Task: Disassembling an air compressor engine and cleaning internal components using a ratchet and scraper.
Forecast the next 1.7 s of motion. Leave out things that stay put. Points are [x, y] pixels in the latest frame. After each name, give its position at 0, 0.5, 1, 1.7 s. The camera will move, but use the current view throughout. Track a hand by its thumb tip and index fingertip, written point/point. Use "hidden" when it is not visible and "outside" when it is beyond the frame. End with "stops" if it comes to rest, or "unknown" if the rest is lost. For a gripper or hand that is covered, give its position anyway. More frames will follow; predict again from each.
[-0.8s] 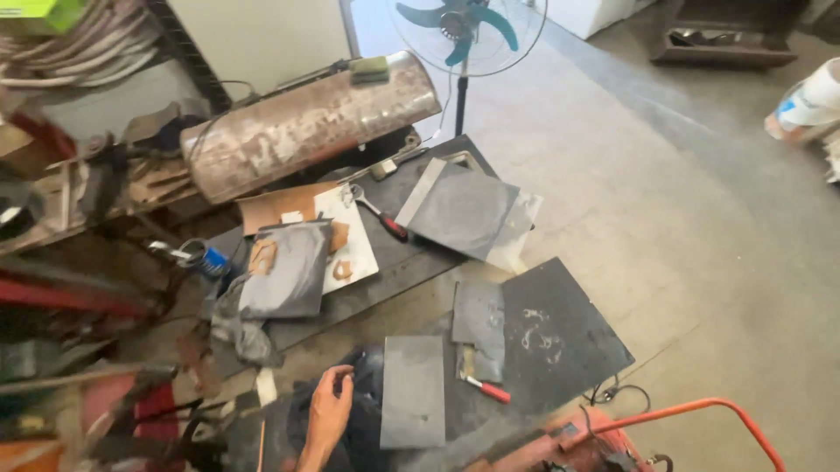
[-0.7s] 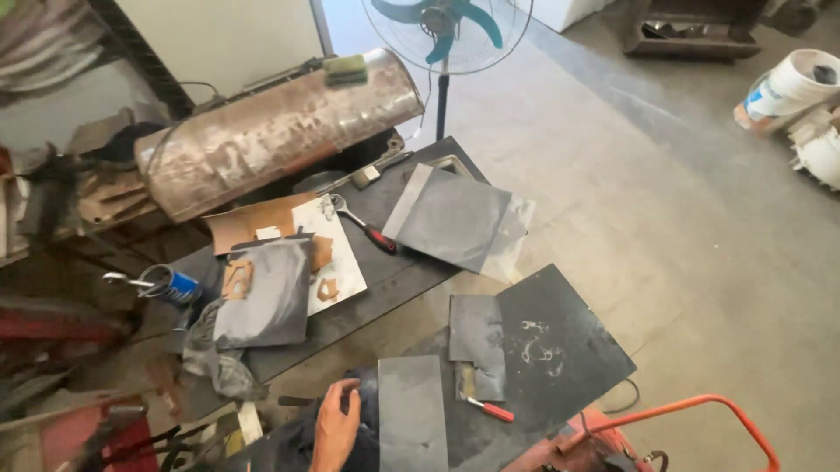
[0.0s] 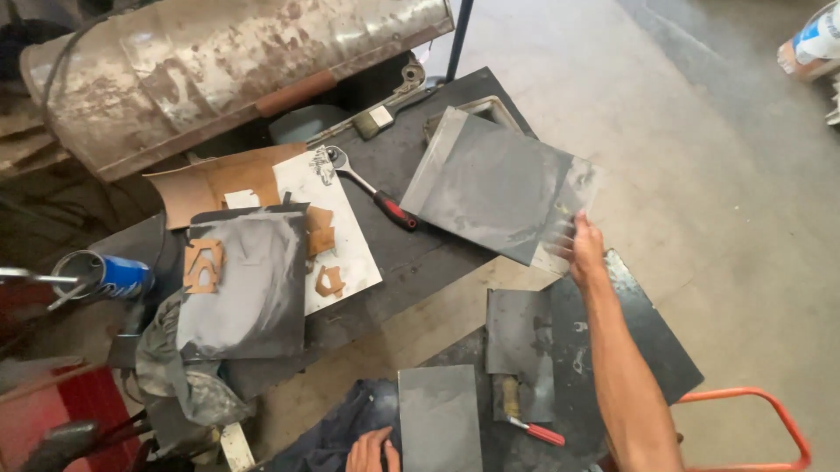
glass plate with gray sandpaper sheet: [496, 187] [630, 131] [578, 172] [518, 197]
left hand: [389, 445]/[389, 430] [384, 459]/[385, 445] [389, 457]/[390, 443] [403, 458]/[404, 444]
right hand: [583, 212]/[567, 217] [719, 188]/[692, 192] [659, 230]/[631, 233] [579, 242]/[563, 242]

